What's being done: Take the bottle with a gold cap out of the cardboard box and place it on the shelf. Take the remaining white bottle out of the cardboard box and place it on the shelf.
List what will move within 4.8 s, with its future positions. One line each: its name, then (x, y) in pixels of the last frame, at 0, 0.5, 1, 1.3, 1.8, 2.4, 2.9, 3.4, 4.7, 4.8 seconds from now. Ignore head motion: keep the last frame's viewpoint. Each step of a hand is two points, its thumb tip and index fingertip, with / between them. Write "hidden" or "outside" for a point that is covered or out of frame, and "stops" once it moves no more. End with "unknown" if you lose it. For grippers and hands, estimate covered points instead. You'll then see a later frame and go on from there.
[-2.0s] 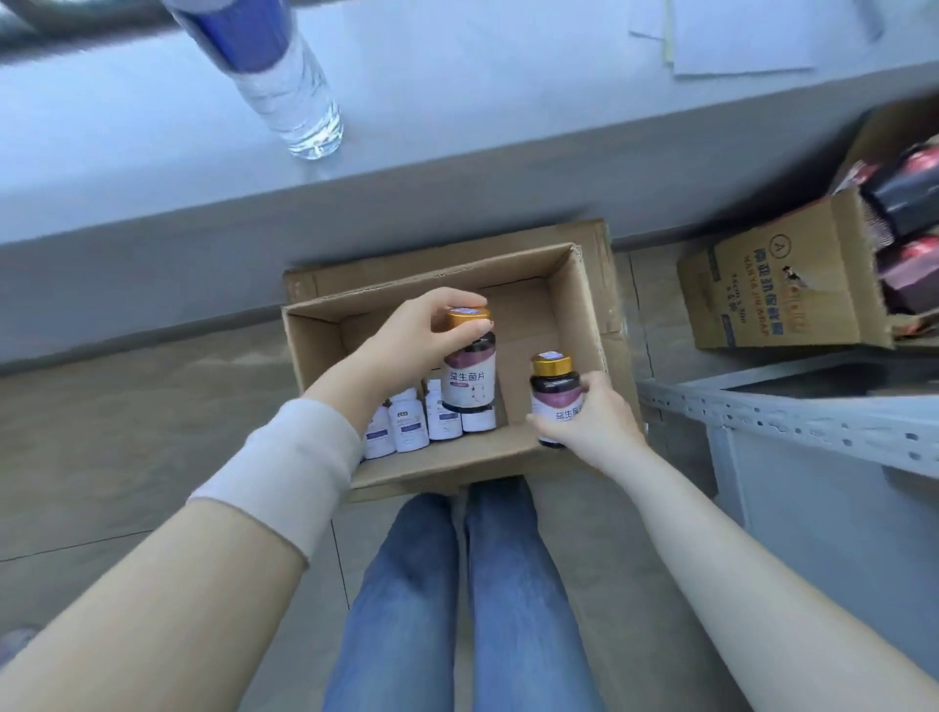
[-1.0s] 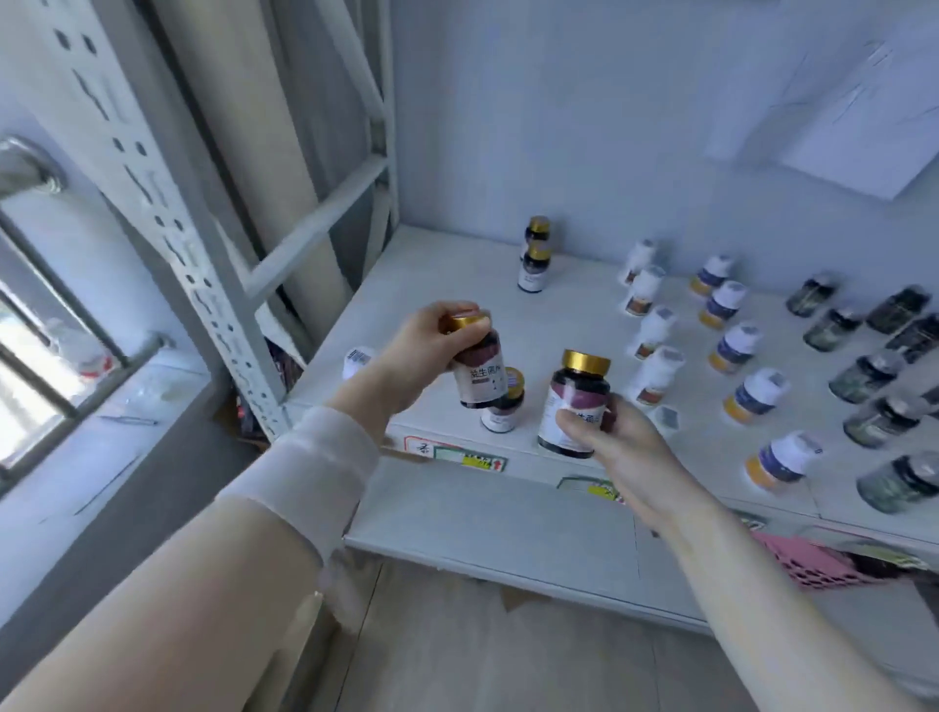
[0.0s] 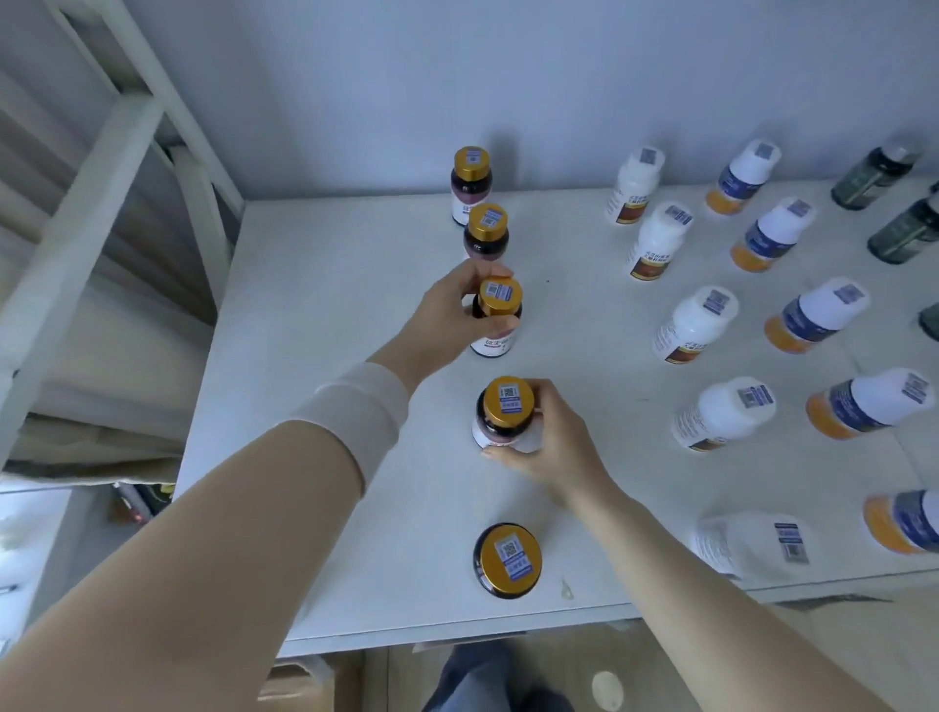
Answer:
white bottle with blue-striped label: outside outside outside outside outside outside outside outside (294, 282) (307, 245)
white bottle with blue-striped label: outside outside outside outside outside outside outside outside (362, 370) (346, 325)
left hand: (512, 322)/(507, 278) (509, 320)/(489, 245) (294, 587)/(223, 472) outside outside outside outside outside (295, 241)/(293, 223) (309, 212)/(300, 190)
right hand: (483, 453)/(506, 397) (498, 462)/(519, 375) (522, 509)/(498, 395) outside outside outside outside outside (335, 390)/(364, 344) (326, 348)/(353, 303)

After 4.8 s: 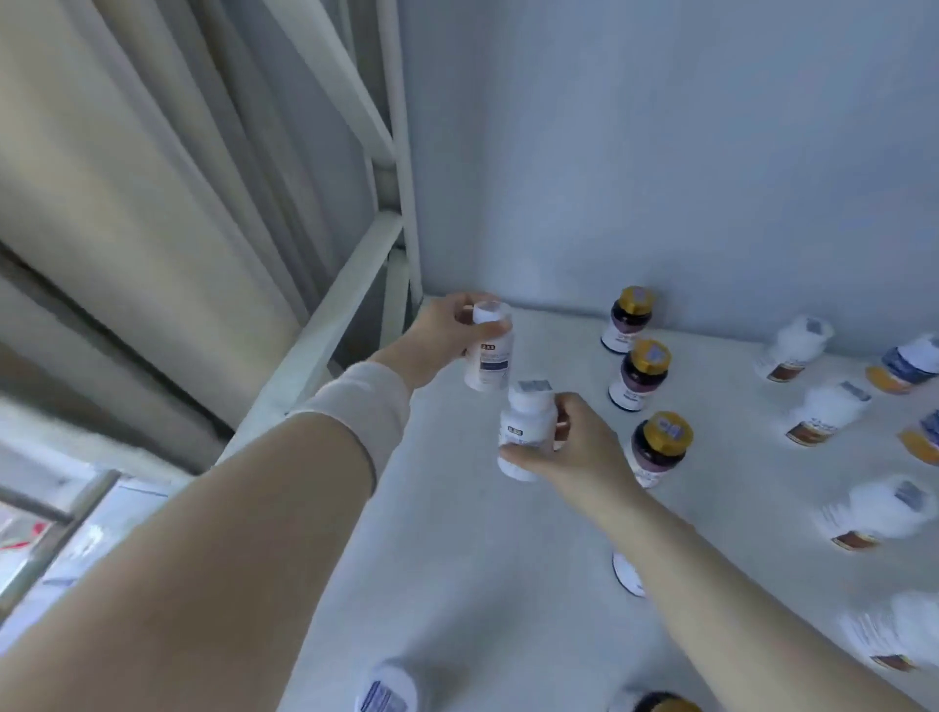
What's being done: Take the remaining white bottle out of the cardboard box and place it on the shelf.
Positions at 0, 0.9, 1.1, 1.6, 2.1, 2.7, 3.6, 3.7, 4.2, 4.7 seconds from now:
white bottle with blue-striped label: (489, 346) (499, 293) stops
white bottle with blue-striped label: (527, 429) (495, 350) stops
left hand: (507, 324)/(499, 304) (507, 303)/(506, 274) (513, 296)/(504, 269) (460, 329)/(456, 263) outside/(213, 697) outside outside outside outside outside
right hand: (501, 445)/(531, 409) (477, 374)/(498, 340) (474, 380)/(500, 339) (549, 379)/(571, 303) outside/(442, 635) outside outside outside outside outside

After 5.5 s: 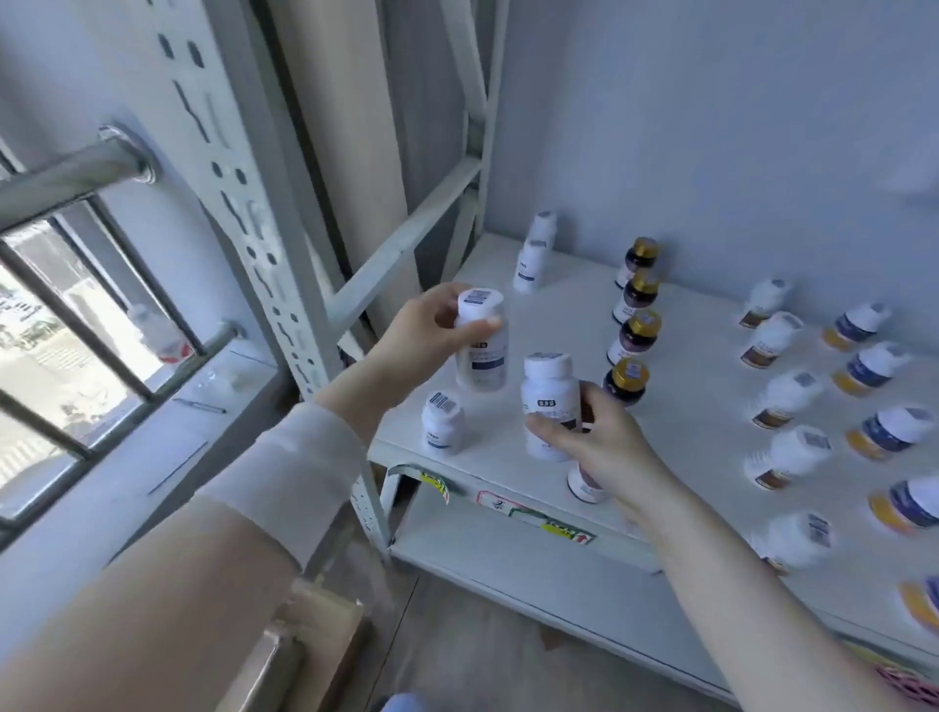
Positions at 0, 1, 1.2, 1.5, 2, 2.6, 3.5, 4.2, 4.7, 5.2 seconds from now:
white bottle with blue-striped label: (481, 339) (507, 306) (506, 307) (507, 308) (507, 308) (507, 308) (509, 309) (509, 310) (509, 320) (509, 320)
white bottle with blue-striped label: (550, 405) (489, 365) stops
left hand: (497, 320)/(494, 309) (517, 315)/(516, 291) (518, 314)/(516, 291) (516, 303)/(512, 268) (446, 291)/(465, 277) (439, 313)/(456, 291) (518, 311)/(514, 289) (516, 317)/(515, 287) (468, 278)/(486, 255) (530, 248)/(522, 223)
right hand: (525, 414)/(537, 392) (470, 384)/(492, 357) (469, 386)/(492, 358) (485, 378)/(508, 330) (594, 336)/(583, 297) (546, 356)/(543, 312) (474, 378)/(497, 354) (476, 388)/(501, 351) (568, 308)/(593, 269) (534, 289)/(560, 262)

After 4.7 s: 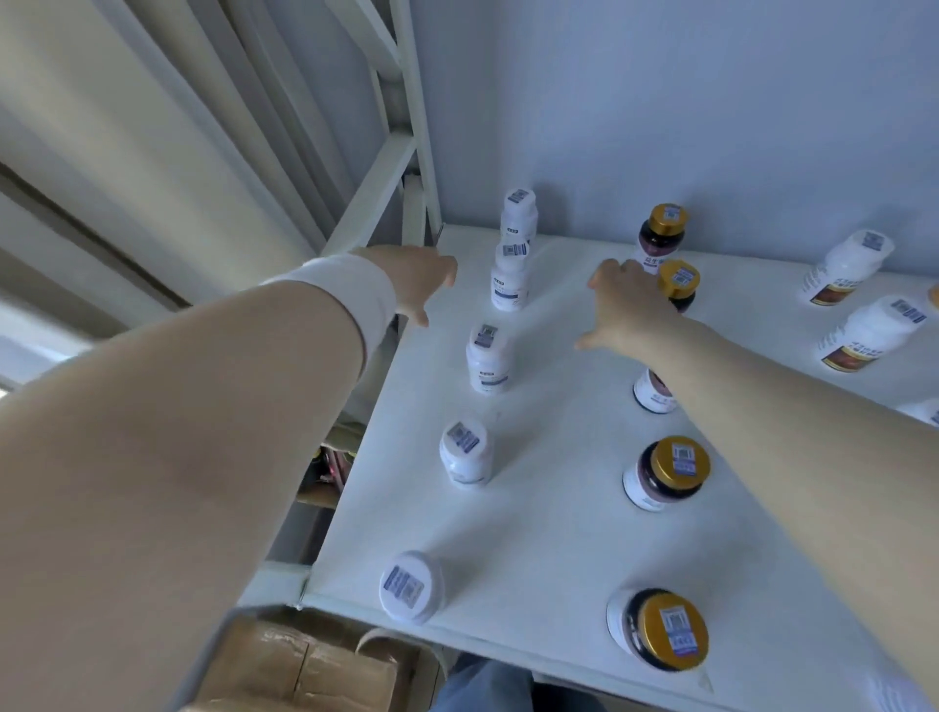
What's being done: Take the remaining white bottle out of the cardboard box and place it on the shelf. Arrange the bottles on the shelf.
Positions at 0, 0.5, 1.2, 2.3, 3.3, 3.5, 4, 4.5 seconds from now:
left hand: (425, 321)/(445, 277) (505, 247)/(489, 209) (525, 233)/(520, 206) (568, 214)/(594, 157) (681, 240)/(671, 204) (672, 236)/(667, 212) stops
right hand: (571, 343)/(598, 275) (520, 310)/(550, 262) (494, 301)/(518, 267) (722, 270)/(728, 210) (649, 315)/(673, 277) (648, 313)/(669, 277) (648, 317)/(667, 280) (640, 322)/(667, 279)

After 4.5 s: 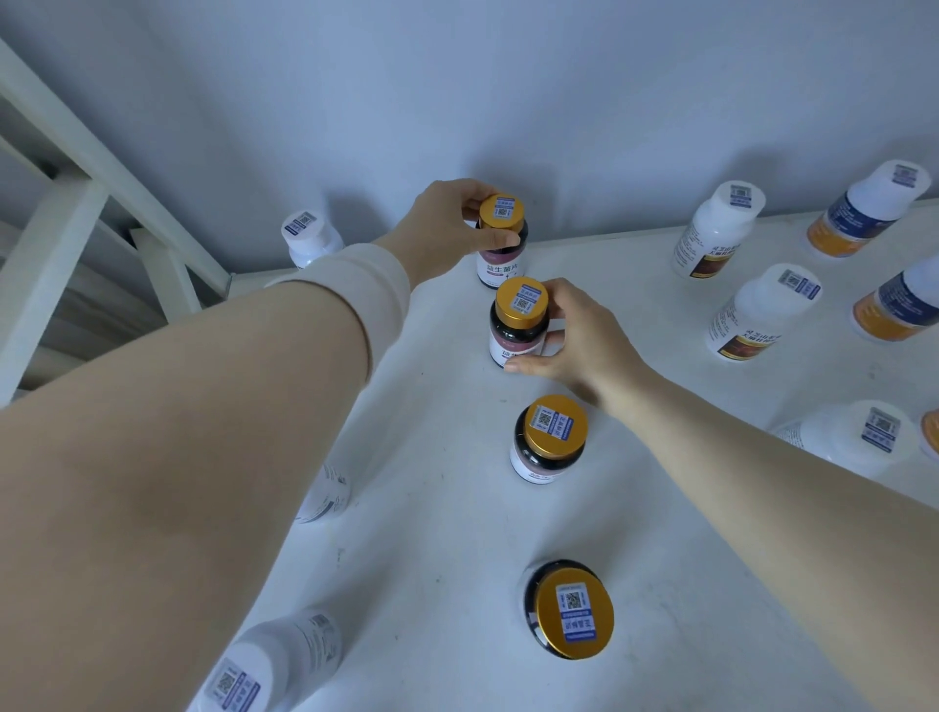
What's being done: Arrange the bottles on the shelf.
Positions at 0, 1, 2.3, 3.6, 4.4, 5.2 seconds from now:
dark bottle with gold cap: (547, 439) (547, 439) (548, 453) (575, 475) stops
dark bottle with gold cap: (568, 608) (568, 608) (556, 603) (601, 635) stops
white bottle with brown label: (763, 311) (763, 311) (763, 311) (763, 311) (763, 311) (783, 305)
left hand: (514, 238)/(502, 201) (489, 235)/(452, 149) (581, 454)/(550, 380) (664, 387)/(661, 288) (720, 246)/(694, 187) (727, 229)/(718, 193)
right hand: (499, 360)/(520, 293) (575, 360)/(585, 266) (536, 653)/(557, 543) outside (828, 350)/(827, 263) (726, 346)/(739, 291)

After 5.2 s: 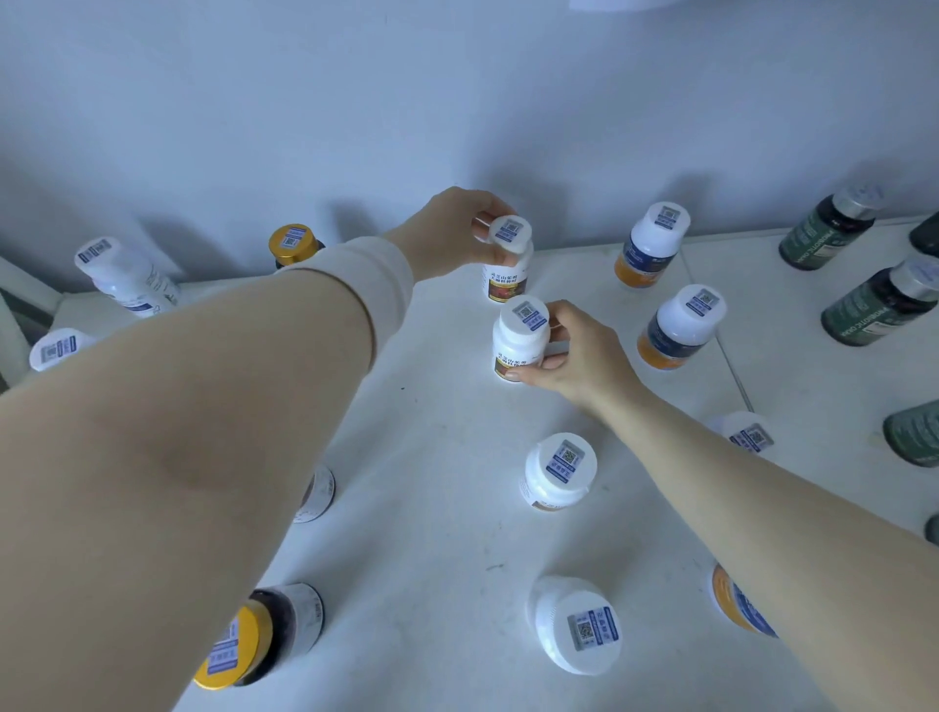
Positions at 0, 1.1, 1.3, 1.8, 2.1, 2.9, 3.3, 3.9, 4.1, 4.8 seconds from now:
white bottle with brown label: (506, 258) (503, 240) stops
white bottle with brown label: (519, 339) (528, 364) stops
white bottle with brown label: (558, 471) (558, 471) (558, 471) (554, 467) (538, 463) (532, 479) stops
white bottle with brown label: (574, 624) (574, 624) (574, 624) (570, 613) (558, 606) (556, 614) stops
left hand: (513, 261)/(513, 226) (456, 459)/(462, 373) (480, 530)/(484, 443) (578, 496)/(553, 411) (558, 488)/(540, 424) (616, 436)/(598, 320) (687, 375)/(671, 280) (660, 249)/(641, 187) (663, 243)/(649, 190) (661, 246)/(644, 210)
right hand: (502, 373)/(523, 320) (710, 532)/(683, 420) (715, 616)/(697, 498) (548, 660)/(566, 548) (536, 649)/(557, 550) (736, 586)/(758, 462) (938, 448)/outside (697, 368)/(710, 295) (654, 357)/(665, 302) (649, 350)/(661, 296)

